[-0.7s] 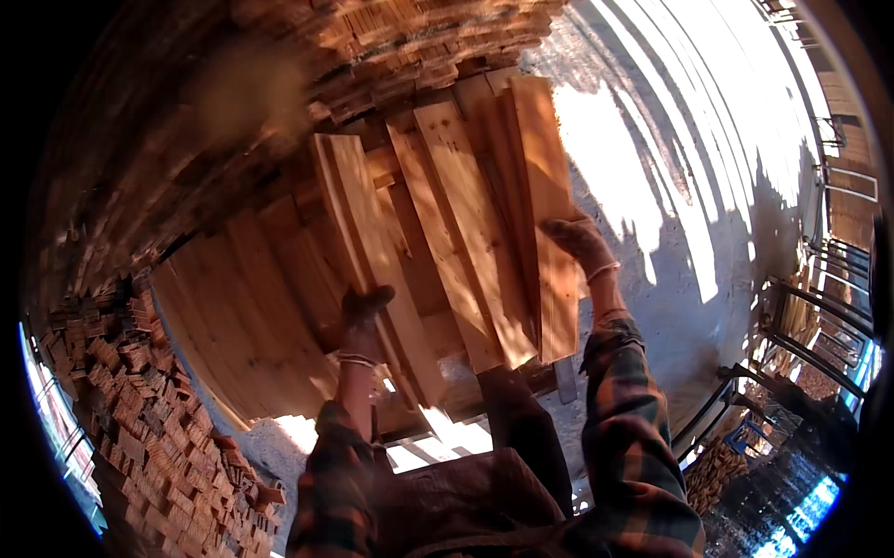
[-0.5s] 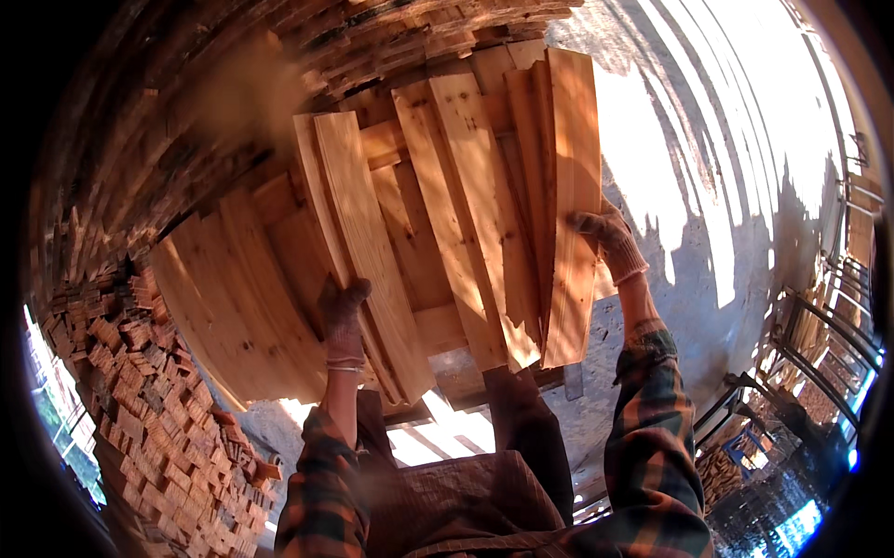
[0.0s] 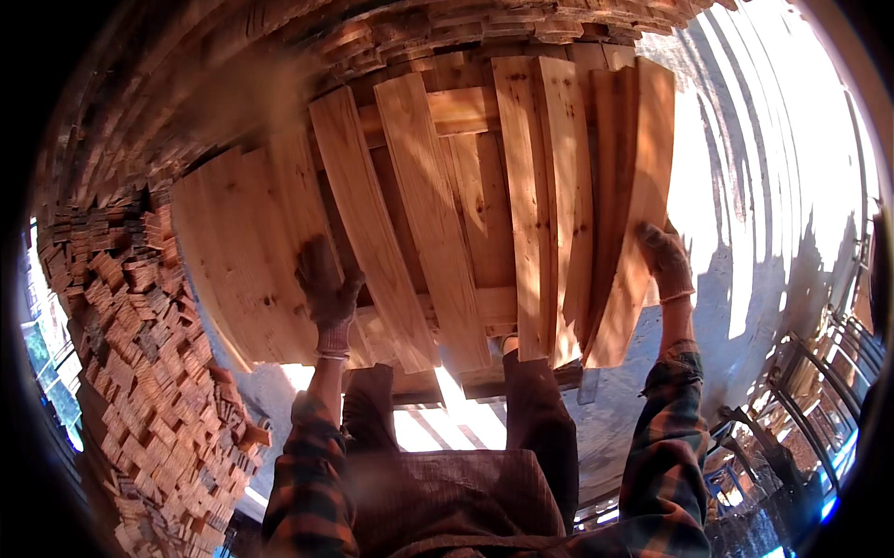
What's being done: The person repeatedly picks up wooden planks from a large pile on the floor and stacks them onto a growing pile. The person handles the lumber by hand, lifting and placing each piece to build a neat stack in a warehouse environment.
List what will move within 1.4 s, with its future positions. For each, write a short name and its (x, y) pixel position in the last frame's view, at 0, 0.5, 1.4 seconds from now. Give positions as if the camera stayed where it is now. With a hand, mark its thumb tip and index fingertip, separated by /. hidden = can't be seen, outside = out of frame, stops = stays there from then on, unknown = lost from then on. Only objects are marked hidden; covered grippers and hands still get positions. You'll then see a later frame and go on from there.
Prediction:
reddish wooden plank: (641, 212) (529, 213) (554, 210)
pale wooden plank: (369, 230) (351, 231) (351, 231)
knotty wooden plank: (524, 206) (433, 224) (438, 215)
knotty pale wooden plank: (568, 206) (466, 216) (485, 212)
brown wooden plank: (608, 206) (499, 213) (520, 210)
left hand: (376, 274)/(322, 240) (382, 275)/(331, 237) (419, 259)/(377, 231)
right hand: (645, 226)/(637, 212) (530, 231)/(540, 184) (563, 232)/(564, 202)

